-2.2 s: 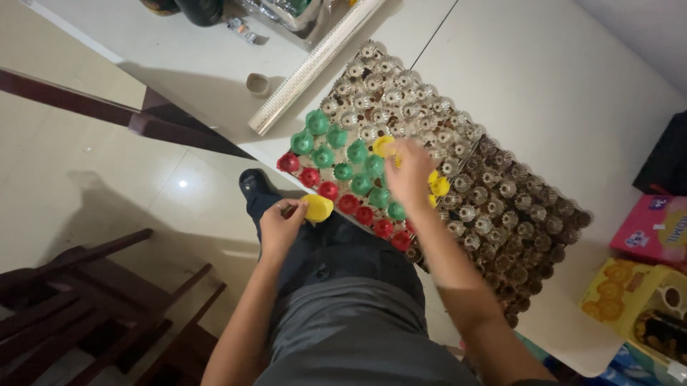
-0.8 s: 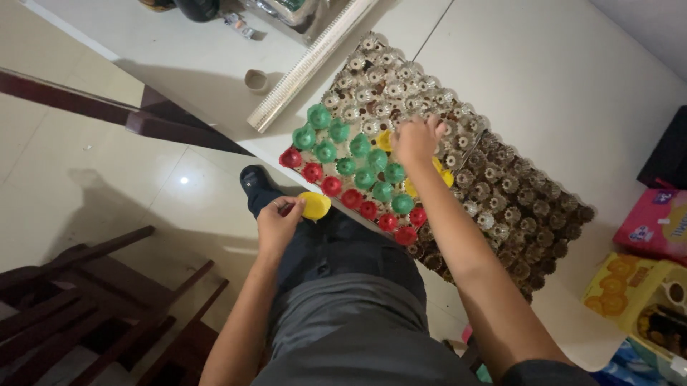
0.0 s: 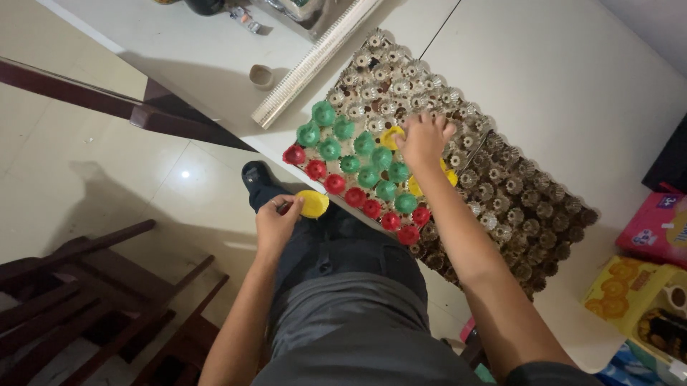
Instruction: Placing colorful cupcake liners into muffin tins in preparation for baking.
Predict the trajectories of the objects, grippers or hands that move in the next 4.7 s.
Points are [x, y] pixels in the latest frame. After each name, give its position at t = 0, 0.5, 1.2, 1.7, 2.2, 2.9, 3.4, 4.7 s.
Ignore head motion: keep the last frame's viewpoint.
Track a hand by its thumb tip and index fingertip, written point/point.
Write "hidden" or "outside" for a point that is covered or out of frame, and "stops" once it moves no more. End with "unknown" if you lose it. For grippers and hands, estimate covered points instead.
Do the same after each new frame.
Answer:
right hand: [399, 138]/[405, 133] [392, 142]/[406, 131] [406, 142]/[402, 134] [393, 152]/[393, 151] [414, 146]/[404, 132] [400, 152]/[393, 149] [401, 147]/[392, 143] [407, 157]/[389, 145]

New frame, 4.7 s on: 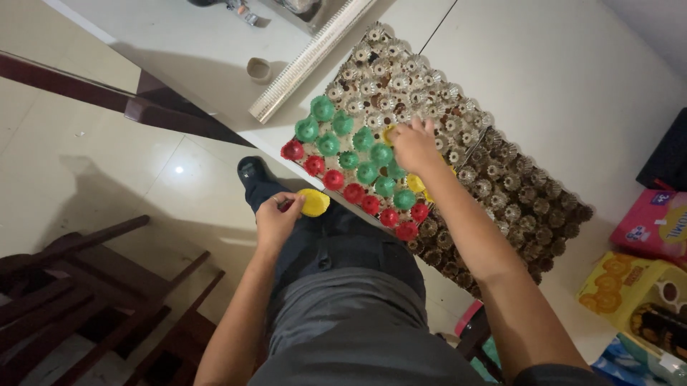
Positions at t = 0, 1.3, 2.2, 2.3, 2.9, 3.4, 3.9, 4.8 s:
yellow cupcake liner: [313, 202] [323, 199] [318, 197] [312, 200] [309, 201] [308, 202] [309, 203] [319, 172]
left hand: [301, 196]/[299, 200] [311, 193]/[309, 196] [311, 202]/[307, 196] [306, 205]/[303, 200] [301, 205]/[298, 201] [297, 206]/[296, 201] [298, 207]/[298, 202] [305, 176]/[303, 172]
right hand: [406, 151]/[388, 139] [373, 173]/[376, 158] [385, 114]/[390, 114] [386, 117]/[390, 116] [389, 124]/[388, 116] [387, 134]/[378, 133] [381, 136]/[376, 133] [321, 178]/[327, 164]

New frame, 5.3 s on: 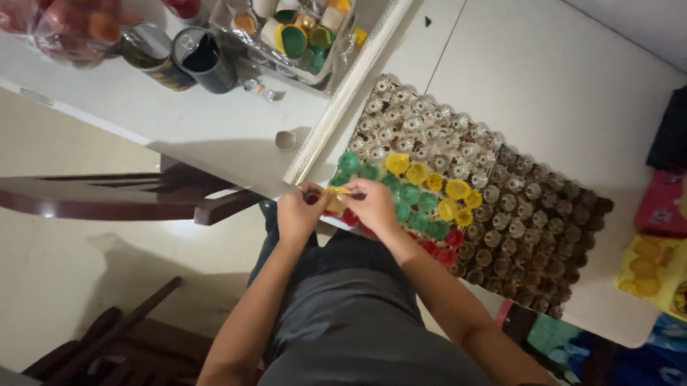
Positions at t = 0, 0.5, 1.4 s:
yellow cupcake liner: [337, 197] [373, 155] [373, 151]
left hand: [327, 194]/[319, 192] [331, 207]/[326, 201] [316, 211]/[308, 211]
right hand: [339, 196]/[342, 190] [379, 154]/[383, 153] [381, 149]/[383, 136]

